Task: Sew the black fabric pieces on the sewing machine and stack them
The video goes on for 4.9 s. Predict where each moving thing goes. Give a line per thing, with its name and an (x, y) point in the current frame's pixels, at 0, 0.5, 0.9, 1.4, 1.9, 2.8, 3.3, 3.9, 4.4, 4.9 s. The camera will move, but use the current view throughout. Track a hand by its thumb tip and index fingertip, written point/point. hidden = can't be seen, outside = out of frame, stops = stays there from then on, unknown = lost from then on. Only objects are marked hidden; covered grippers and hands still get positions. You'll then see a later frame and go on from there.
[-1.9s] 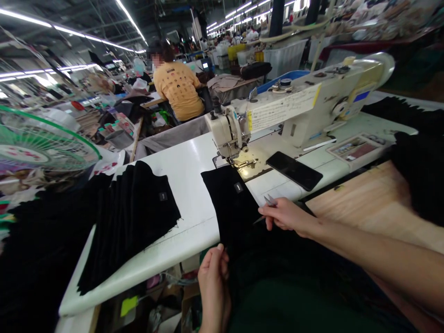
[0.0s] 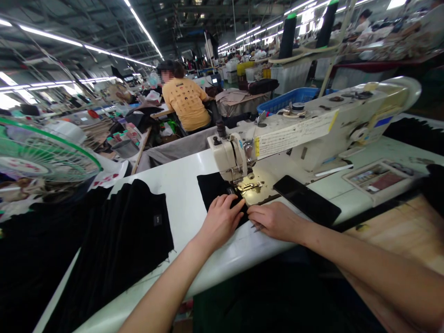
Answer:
black fabric piece with label: (216, 191) (214, 185) (210, 179) (211, 181) (218, 203) hidden hidden (142, 239) stops
black fabric piece with label: hidden hidden hidden hidden hidden outside outside outside (274, 253) (258, 254)
small metal thread snips: (255, 228) hidden hidden hidden hidden (274, 217) outside outside (330, 220) (330, 199)
left hand: (242, 214)/(246, 204) (238, 207)/(241, 203) (233, 196)/(236, 192) (232, 199)/(223, 184) (194, 202)/(189, 204) unknown
right hand: (256, 222)/(251, 223) (246, 206)/(243, 205) (247, 211)/(245, 209) (258, 229)/(249, 224) (259, 231)/(250, 225) (280, 216)/(279, 214) outside outside (317, 249)/(316, 236) (310, 210)/(308, 208)

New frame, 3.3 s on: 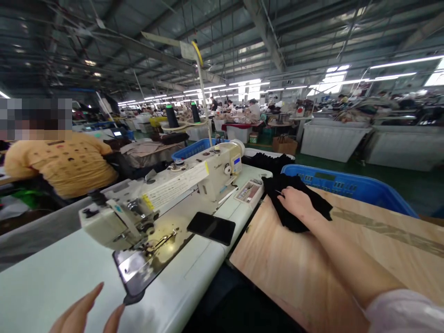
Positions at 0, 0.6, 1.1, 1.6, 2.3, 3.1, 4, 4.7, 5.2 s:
black fabric piece with label: (298, 203) (249, 235) (154, 317) outside outside outside outside outside outside
small metal thread snips: (279, 193) (268, 198) (216, 246) (214, 229) (216, 235) (189, 303) (200, 274) (195, 305) (192, 324)
right hand: (280, 194)/(283, 199) (253, 204)/(264, 212) (210, 279)/(215, 266) (201, 246)/(207, 243) (207, 240)/(197, 243) (164, 326)/(138, 309) (172, 301)/(174, 296) (157, 299)/(143, 284) outside

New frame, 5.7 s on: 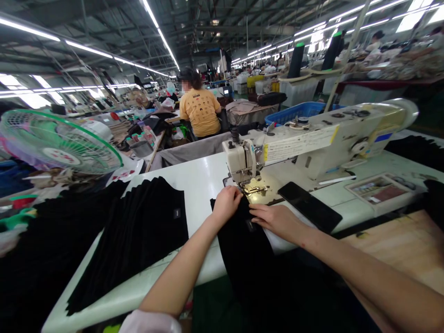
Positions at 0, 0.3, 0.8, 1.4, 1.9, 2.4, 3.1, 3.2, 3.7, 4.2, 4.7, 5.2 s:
black fabric piece with label: (243, 248) (241, 240) (241, 239) (241, 237) (235, 236) (224, 241) (229, 235) (228, 237) (238, 236) (242, 234) (239, 223) (233, 207)
small metal thread snips: hidden hidden hidden hidden (257, 296) (250, 295) (245, 294) (251, 271) (283, 242) (281, 237) (279, 249) (274, 256)
left hand: (240, 194)/(239, 198) (239, 191)/(239, 194) (237, 189)/(238, 193) (236, 188)/(237, 189) (222, 280)/(219, 277) (228, 280)/(230, 288) (227, 276)/(238, 296) (225, 275)/(240, 295) (229, 280)/(246, 300) (232, 272)/(232, 275) (261, 252)/(263, 257) (258, 229)/(258, 215)

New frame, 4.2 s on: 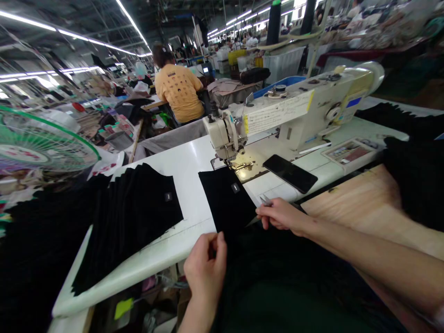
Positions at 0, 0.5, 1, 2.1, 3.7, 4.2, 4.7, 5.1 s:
black fabric piece with label: (228, 202) (224, 193) (219, 182) (210, 162) (189, 191) (170, 197) (148, 203) (148, 203)
black fabric piece with label: hidden hidden hidden hidden hidden outside (443, 163) (300, 223)
small metal thread snips: (265, 202) (263, 211) (260, 219) hidden (253, 199) (268, 197) (292, 193) (320, 188)
left hand: (223, 235)/(224, 238) (248, 216)/(250, 221) (245, 199)/(244, 187) (231, 181)/(233, 177) (190, 172)/(184, 169) unknown
right hand: (256, 212)/(260, 220) (261, 215)/(254, 210) (258, 213)/(254, 214) (239, 181)/(235, 180) (252, 199)/(243, 197) (369, 149)/(373, 151) (414, 151)/(404, 161) (310, 206)/(302, 204)

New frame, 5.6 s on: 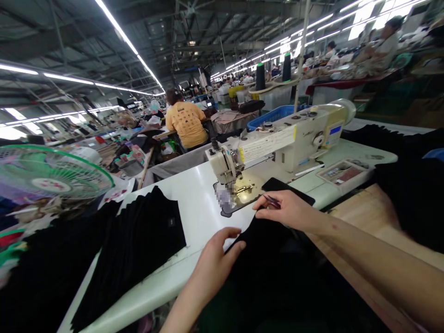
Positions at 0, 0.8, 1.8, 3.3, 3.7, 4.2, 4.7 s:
black fabric piece with label: (264, 254) (261, 258) (239, 249) (234, 239) (235, 236) (233, 233) (230, 230)
small metal thread snips: (272, 201) (268, 208) (269, 210) hidden hidden hidden (258, 242)
left hand: (245, 242)/(243, 240) (248, 227)/(249, 223) (207, 224)/(202, 227) (227, 195)/(228, 197) (227, 193)/(228, 195) (227, 192)/(228, 196) (217, 213)/(216, 208)
right hand: (256, 214)/(255, 212) (249, 224)/(256, 221) (254, 220)/(256, 219) (244, 214)/(237, 212) (246, 213)/(237, 210) (245, 213)/(236, 209) (247, 231)/(239, 225)

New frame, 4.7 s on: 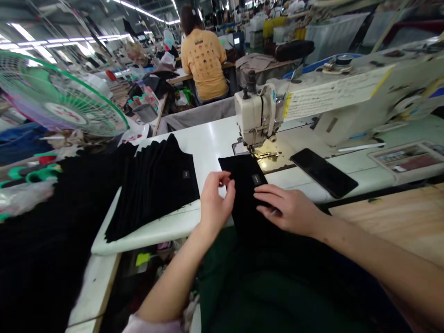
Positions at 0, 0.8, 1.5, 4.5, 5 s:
small metal thread snips: (274, 212) (254, 245) (270, 206) hidden hidden
left hand: (233, 175)/(232, 170) (238, 234)/(241, 241) (232, 229)/(243, 239) unknown
right hand: (263, 199)/(254, 191) (251, 232)/(234, 228) (272, 207)/(264, 193) unknown

